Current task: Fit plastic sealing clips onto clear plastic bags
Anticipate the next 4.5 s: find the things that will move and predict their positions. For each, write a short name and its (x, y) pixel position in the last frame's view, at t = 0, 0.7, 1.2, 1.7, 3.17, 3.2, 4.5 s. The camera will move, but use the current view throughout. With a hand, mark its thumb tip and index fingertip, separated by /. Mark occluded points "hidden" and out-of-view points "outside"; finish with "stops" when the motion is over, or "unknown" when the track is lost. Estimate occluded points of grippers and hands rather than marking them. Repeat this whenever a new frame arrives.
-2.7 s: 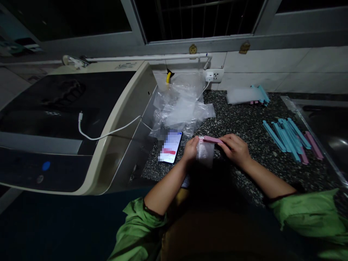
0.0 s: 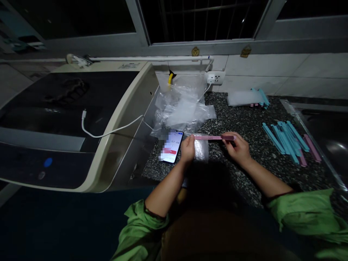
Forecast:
pink sealing clip: (215, 138) (221, 136) (224, 136) (226, 136) (225, 141) (225, 141) (227, 140)
small clear plastic bag: (201, 149) (202, 149) (202, 150) (202, 150) (202, 151) (202, 151) (210, 148)
left hand: (193, 133)/(197, 141) (194, 132)/(197, 141) (194, 132)/(198, 139) (193, 131)/(197, 139) (195, 132)/(198, 141) (195, 132)/(198, 141) (211, 144)/(207, 138)
right hand: (224, 140)/(221, 138) (227, 138)/(225, 134) (229, 137)/(227, 134) (232, 136)/(228, 134) (222, 142)/(222, 141) (222, 142)/(221, 141) (224, 140)/(224, 140)

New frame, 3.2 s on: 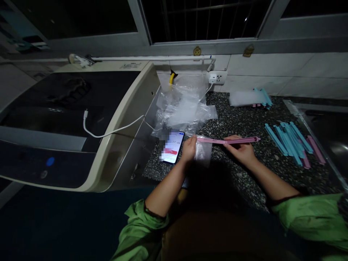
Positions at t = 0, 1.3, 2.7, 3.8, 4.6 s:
pink sealing clip: (226, 141) (229, 140) (220, 146) (220, 144) (216, 143)
small clear plastic bag: (203, 152) (211, 149) (206, 150) stops
left hand: (197, 132)/(199, 142) (212, 145)/(208, 138) (207, 142)/(205, 141) (211, 143)/(209, 144) (212, 144)/(210, 144)
right hand: (224, 143)/(223, 141) (226, 141)/(225, 140) (219, 147)/(218, 145) stops

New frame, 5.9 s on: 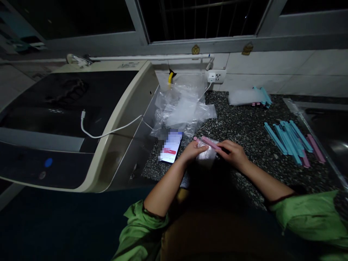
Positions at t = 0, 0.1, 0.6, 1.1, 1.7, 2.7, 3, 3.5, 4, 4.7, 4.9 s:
small clear plastic bag: (207, 154) (207, 154) (207, 154) (208, 153) (209, 152) (212, 153) (212, 153) (213, 148) (214, 148) (214, 151) (213, 153)
left hand: (212, 147)/(210, 147) (212, 148)/(210, 147) (213, 148)/(211, 149) (212, 144)/(209, 146) (206, 137)/(202, 144) (209, 141)/(203, 145) (208, 141)/(203, 145) (203, 140)/(199, 142) (211, 148)/(209, 151) (212, 148)/(207, 146) (212, 145)/(206, 147)
right hand: (216, 149)/(214, 147) (216, 149)/(214, 147) (215, 150)/(213, 147) (216, 149)/(213, 147) (217, 148)/(217, 143) (218, 147)/(217, 146) (218, 147)/(217, 145) (221, 144)/(220, 144) (222, 144)/(221, 144) (220, 145)/(220, 145) (219, 147)/(218, 147)

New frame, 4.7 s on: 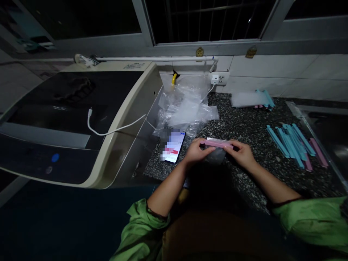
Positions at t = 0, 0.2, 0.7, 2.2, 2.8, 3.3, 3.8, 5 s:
pink sealing clip: (218, 144) (216, 147) (213, 141) (229, 129) (266, 96) (265, 95) (266, 98) (266, 98)
small clear plastic bag: (216, 152) (215, 154) (213, 151) (224, 137) (252, 99) stops
left hand: (214, 148)/(209, 146) (214, 146)/(208, 148) (210, 141)/(204, 145) (221, 136)/(220, 135) (251, 103)/(249, 101) (251, 104)/(246, 101) (191, 104)/(192, 104) (196, 111)/(195, 113)
right hand: (222, 146)/(221, 146) (221, 148)/(220, 148) (217, 150)/(221, 154) (237, 136)/(239, 136) (265, 106)/(269, 106) (264, 102)/(269, 104) (218, 108)/(217, 111) (212, 116)/(213, 118)

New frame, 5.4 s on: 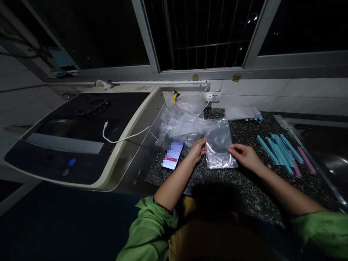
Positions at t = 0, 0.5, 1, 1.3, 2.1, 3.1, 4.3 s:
clear plastic bag: (220, 145) (211, 155) (216, 155) (218, 166) (217, 170) (219, 165) (219, 163)
left hand: (207, 136)/(209, 141) (207, 142)/(206, 146) (213, 148)/(211, 152) (220, 157)/(217, 161) (217, 150)/(215, 158) (217, 151)/(213, 161) (219, 154)/(213, 161)
right hand: (227, 149)/(226, 150) (220, 163)/(223, 168) (231, 147)/(229, 150) (225, 140)/(223, 140) (217, 149)/(220, 153) (221, 143)/(223, 146) (222, 142)/(224, 145)

